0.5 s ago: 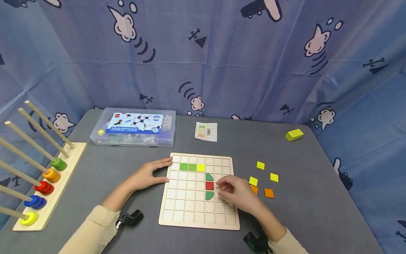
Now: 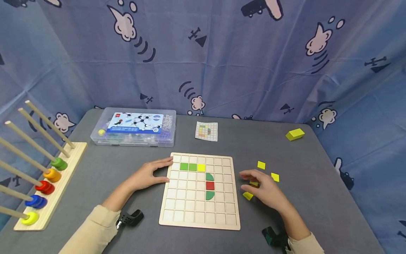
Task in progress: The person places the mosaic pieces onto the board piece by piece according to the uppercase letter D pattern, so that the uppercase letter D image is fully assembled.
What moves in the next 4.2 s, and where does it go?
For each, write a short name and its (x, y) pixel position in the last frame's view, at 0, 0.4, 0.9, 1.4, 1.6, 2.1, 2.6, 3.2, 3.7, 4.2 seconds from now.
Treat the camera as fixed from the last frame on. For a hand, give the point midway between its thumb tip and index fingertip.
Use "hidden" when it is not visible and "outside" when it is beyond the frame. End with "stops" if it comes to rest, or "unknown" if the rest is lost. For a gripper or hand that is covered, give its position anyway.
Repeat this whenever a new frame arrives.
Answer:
yellow quarter-circle tile: (248, 195) (248, 195) (248, 195) (248, 196) (248, 195) (239, 192) (220, 198) (201, 204) stops
right hand: (247, 179) (259, 178) (253, 191) (251, 197) (252, 195) (244, 191) (227, 197) (210, 202) stops

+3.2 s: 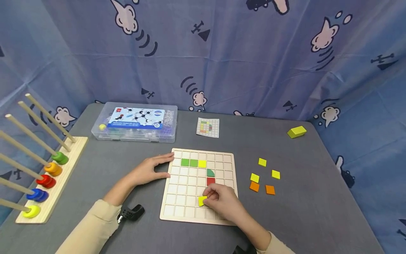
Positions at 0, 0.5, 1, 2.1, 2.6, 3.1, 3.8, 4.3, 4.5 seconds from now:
orange square tile: (270, 190) (270, 190) (270, 190) (270, 190) (270, 190) (270, 190) (245, 193) (211, 201) (203, 201)
right hand: (211, 199) (209, 199) (210, 200) (252, 184) (275, 186) (275, 189) (249, 194) (216, 203) (208, 202)

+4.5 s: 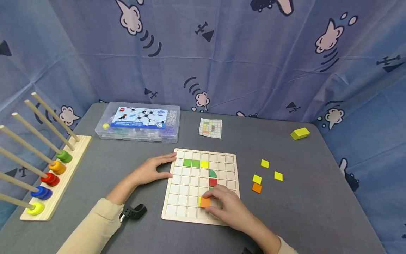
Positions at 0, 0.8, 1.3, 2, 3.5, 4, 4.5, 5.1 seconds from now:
orange square tile: (205, 202) (193, 201) stops
orange square tile: (257, 188) (257, 188) (257, 188) (257, 188) (257, 188) (256, 187) (254, 186) (229, 196)
right hand: (210, 203) (199, 201) (200, 200) (223, 184) (264, 189) (264, 188) (260, 187) (236, 197)

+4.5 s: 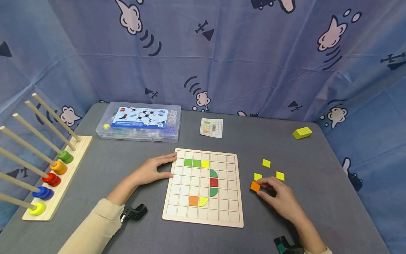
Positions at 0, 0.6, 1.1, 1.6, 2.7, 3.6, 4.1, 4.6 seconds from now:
orange square tile: (255, 186) (230, 197) (201, 201) (186, 199) (183, 200) stops
right hand: (262, 187) (237, 197) (209, 201) (195, 199) (192, 199) (225, 183) (257, 173) (263, 177)

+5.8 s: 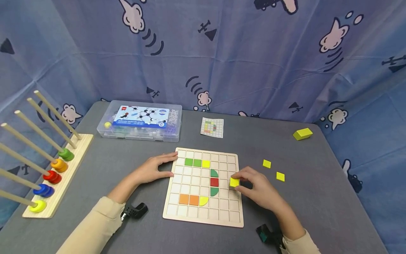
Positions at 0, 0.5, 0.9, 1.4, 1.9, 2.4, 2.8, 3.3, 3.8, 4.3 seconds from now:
yellow square tile: (235, 182) (204, 192) (189, 191) (185, 188) stops
right hand: (239, 183) (210, 193) (195, 191) (191, 188) (192, 188) (199, 179) (226, 163) (261, 153) (272, 159) (273, 163)

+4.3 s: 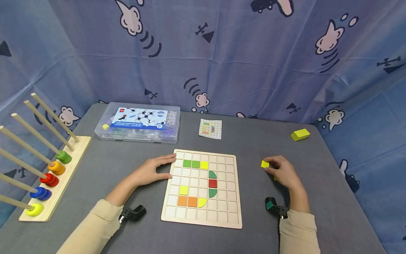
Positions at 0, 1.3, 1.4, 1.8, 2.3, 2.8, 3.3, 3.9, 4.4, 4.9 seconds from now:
yellow square tile: (265, 164) (229, 159) (222, 161) (198, 171) (185, 177) (184, 180) stops
right hand: (271, 164) (234, 161) (227, 163) (204, 171) (191, 178) (191, 181) (195, 175) (226, 166) (265, 165) (283, 171)

